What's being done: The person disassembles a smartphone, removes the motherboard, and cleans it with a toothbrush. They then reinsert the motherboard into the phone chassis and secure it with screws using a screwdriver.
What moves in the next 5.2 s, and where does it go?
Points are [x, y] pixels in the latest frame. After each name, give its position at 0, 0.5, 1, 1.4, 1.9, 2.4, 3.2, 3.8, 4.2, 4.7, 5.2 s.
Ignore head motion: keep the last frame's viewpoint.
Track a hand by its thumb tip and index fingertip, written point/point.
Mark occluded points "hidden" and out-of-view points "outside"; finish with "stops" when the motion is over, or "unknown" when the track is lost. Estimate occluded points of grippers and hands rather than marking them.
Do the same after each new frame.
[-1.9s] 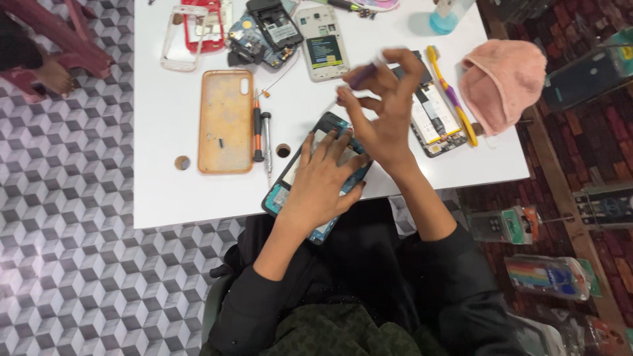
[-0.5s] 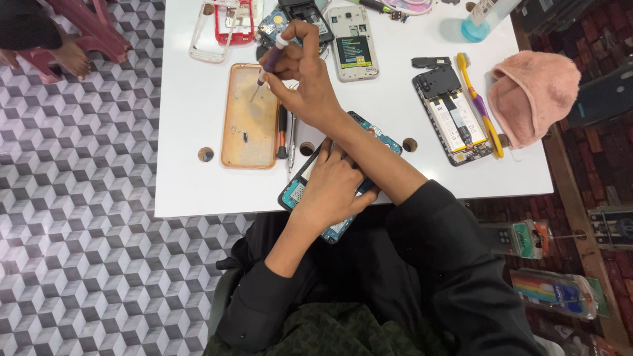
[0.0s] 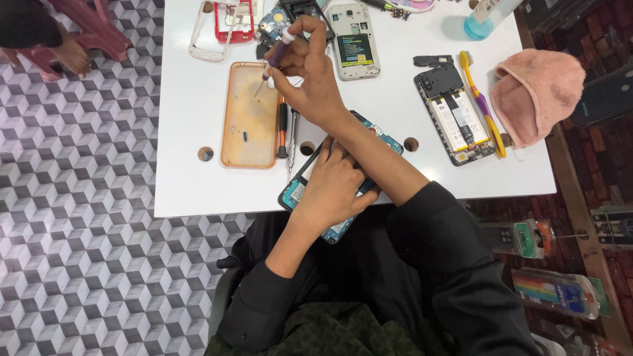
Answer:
purple precision screwdriver: [275, 57] [274, 57] [281, 52] [360, 37] [419, 85] [424, 92] stops
left hand: [377, 192]/[370, 163] [377, 193]/[368, 166] [376, 191]/[365, 172] [382, 186]/[388, 159] stops
right hand: [272, 67]/[293, 32] [271, 70]/[291, 34] [279, 63]/[301, 27] [350, 54]/[394, 19] [407, 97]/[452, 68] [411, 104]/[453, 77] stops

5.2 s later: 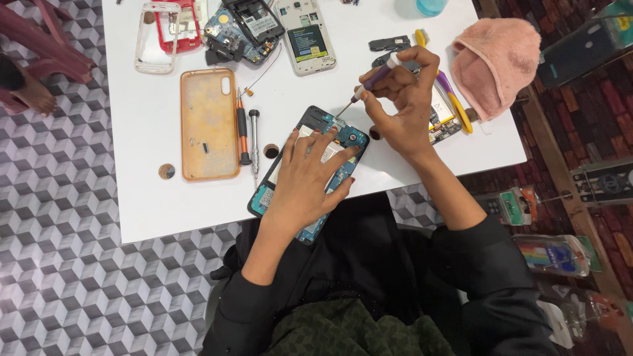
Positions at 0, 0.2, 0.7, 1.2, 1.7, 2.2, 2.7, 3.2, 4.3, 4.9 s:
purple precision screwdriver: [373, 79] [372, 79] [379, 79] [373, 81] [344, 84] [347, 83] [346, 78] [333, 94] [383, 54] [381, 51]
left hand: [351, 180]/[354, 150] [352, 180]/[355, 150] [353, 183]/[354, 151] [354, 183]/[353, 152] [353, 180]/[355, 151] [353, 180]/[355, 149] [353, 180]/[356, 150] [354, 180]/[355, 150] [296, 144]/[295, 120] [330, 117]/[334, 116]
right hand: [365, 94]/[400, 60] [364, 94]/[399, 59] [370, 91]/[407, 61] [366, 94]/[400, 68] [343, 101]/[355, 64] [337, 97]/[359, 55] [335, 97]/[357, 52] [336, 103]/[346, 63] [382, 49]/[396, 26] [373, 52]/[373, 32]

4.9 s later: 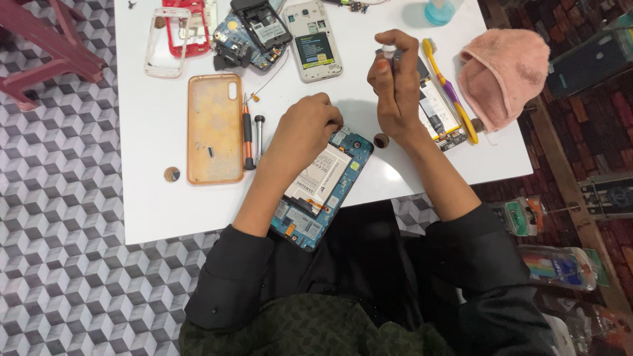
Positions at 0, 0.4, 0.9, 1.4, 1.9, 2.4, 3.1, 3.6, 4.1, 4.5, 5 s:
purple precision screwdriver: [388, 61] [382, 64] [376, 70] [376, 70] [371, 74] [369, 75] [366, 75] stops
left hand: [335, 124]/[339, 124] [331, 124]/[337, 119] [338, 124]/[338, 123] [293, 122]/[291, 115] [209, 157]/[204, 151] [209, 144]/[209, 133] [343, 129]/[341, 125] [337, 127]/[347, 122] [335, 131]/[344, 124] [334, 133]/[344, 122] [345, 124]/[342, 119]
right hand: [379, 62]/[380, 42] [375, 63]/[376, 42] [367, 67]/[370, 45] [365, 67]/[369, 46] [359, 71]/[362, 52] [358, 71]/[361, 52] [355, 73]/[357, 51] [353, 75]/[356, 53] stops

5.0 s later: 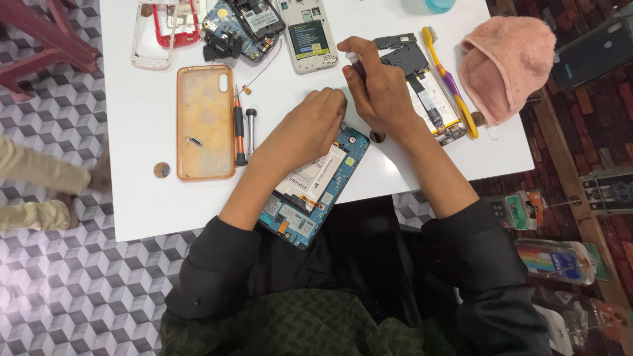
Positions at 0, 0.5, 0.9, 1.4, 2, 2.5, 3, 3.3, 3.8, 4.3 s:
purple precision screwdriver: [358, 69] [357, 70] [355, 70] [355, 70] [354, 72] [349, 76] [352, 75] [353, 72] [357, 77] [415, 115]
opened phone with blue motherboard and white battery: [312, 180] [312, 180] [312, 180] [312, 180] [312, 180] [309, 177] [308, 177] [312, 180] [314, 178] [329, 163]
left hand: [339, 118]/[336, 112] [325, 117]/[324, 105] [263, 118]/[265, 95] [199, 125]/[201, 114] [223, 126]/[216, 108] [342, 165]/[336, 106] [337, 148]/[338, 120] [343, 128]/[341, 114] [344, 148]/[345, 123] [355, 125]/[349, 103]
right hand: [347, 67]/[347, 44] [345, 67]/[346, 45] [344, 68]/[344, 47] [343, 68]/[343, 47] [343, 70]/[342, 49] [336, 76]/[332, 47] [340, 74]/[335, 44] [341, 71]/[335, 43] [345, 70]/[345, 53] [437, 94]/[435, 63]

